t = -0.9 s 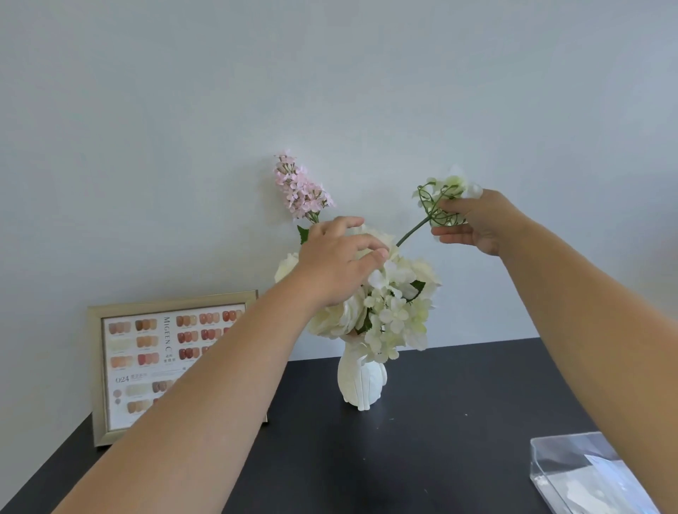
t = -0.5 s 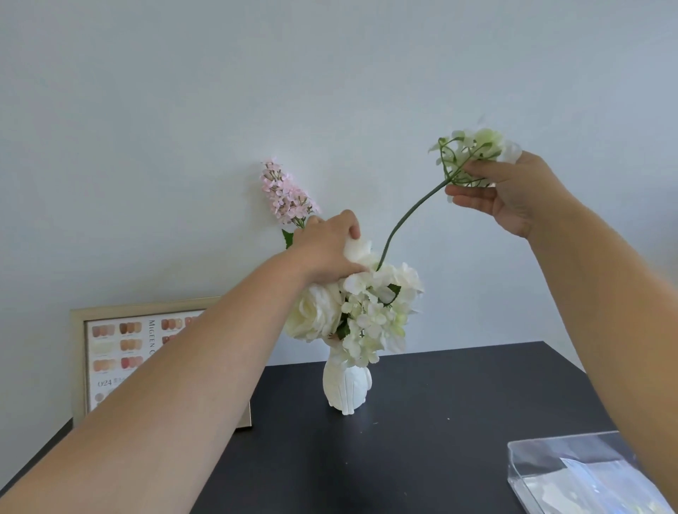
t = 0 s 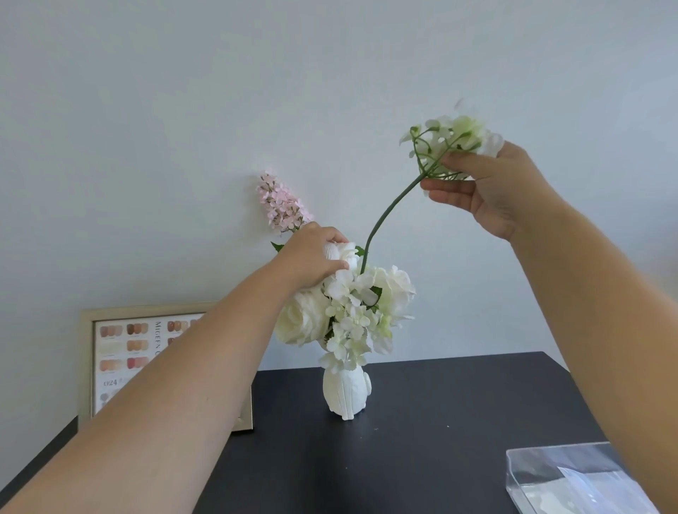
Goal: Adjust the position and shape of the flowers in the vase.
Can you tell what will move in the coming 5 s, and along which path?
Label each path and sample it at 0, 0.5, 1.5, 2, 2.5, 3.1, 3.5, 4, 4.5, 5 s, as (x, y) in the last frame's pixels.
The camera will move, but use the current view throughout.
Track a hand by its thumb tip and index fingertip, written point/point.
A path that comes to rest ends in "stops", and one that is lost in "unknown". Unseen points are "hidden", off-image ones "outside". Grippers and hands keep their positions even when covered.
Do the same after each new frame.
white-green hydrangea stem: (450, 146) (402, 199) (380, 258) (365, 266) (368, 269) stops
pink lilac stem: (282, 203) (282, 203) (282, 203) (282, 203) (282, 203) (312, 197) (345, 214) (332, 215) (319, 212) (319, 212)
small white rose: (293, 290) (293, 290) (293, 290) (293, 290) (293, 290) (293, 290) (293, 290) (293, 290) (285, 297) (319, 263)
left hand: (349, 265)/(347, 243) (351, 262)/(348, 245) (308, 251)/(311, 233) (311, 268)/(311, 257) (321, 258)/(316, 262) (325, 236)/(325, 244) (342, 251)/(338, 257) (338, 262)/(327, 268) (295, 306)/(292, 287) (316, 267)/(311, 254)
right hand: (439, 157)/(438, 142) (401, 213)/(403, 204) (384, 281)/(374, 259) (372, 271)/(363, 267) (361, 270)/(354, 258) (365, 273)/(354, 263) (365, 275)/(354, 266) (368, 277)/(357, 268) (375, 274)/(360, 269) (369, 279)/(356, 271)

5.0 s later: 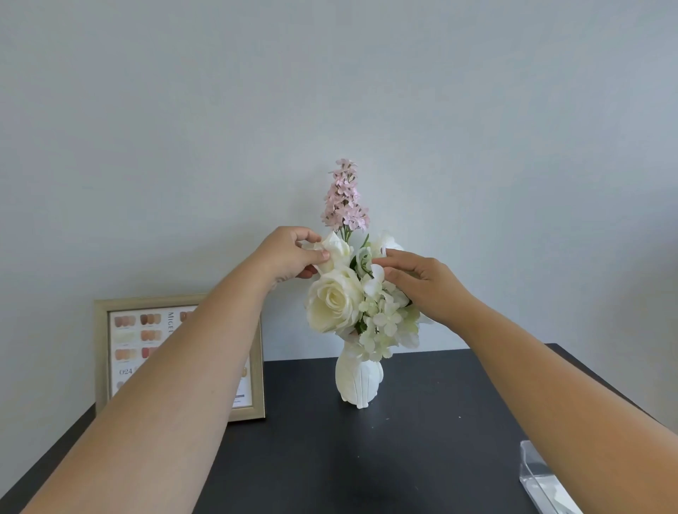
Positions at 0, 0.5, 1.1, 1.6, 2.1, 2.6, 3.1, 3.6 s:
white-green hydrangea stem: (377, 262) (379, 262) (390, 262) (387, 263) (391, 258) (392, 260) (387, 252) (392, 256)
small white rose: (333, 252) (345, 204) (350, 261) (351, 261) (347, 257) stops
left hand: (328, 257)/(322, 244) (332, 202)/(323, 189) (357, 255)/(345, 251) (354, 258)/(351, 252) (345, 240)/(359, 243) (310, 232)/(323, 224) (344, 244)/(339, 221) (322, 244)/(322, 224)
right hand: (382, 270)/(369, 261) (383, 271)/(370, 262) (387, 267)/(381, 255) (391, 261)/(386, 237) (414, 257)/(402, 246) (431, 237)/(419, 228) (385, 220)/(378, 234) (401, 222)/(386, 229)

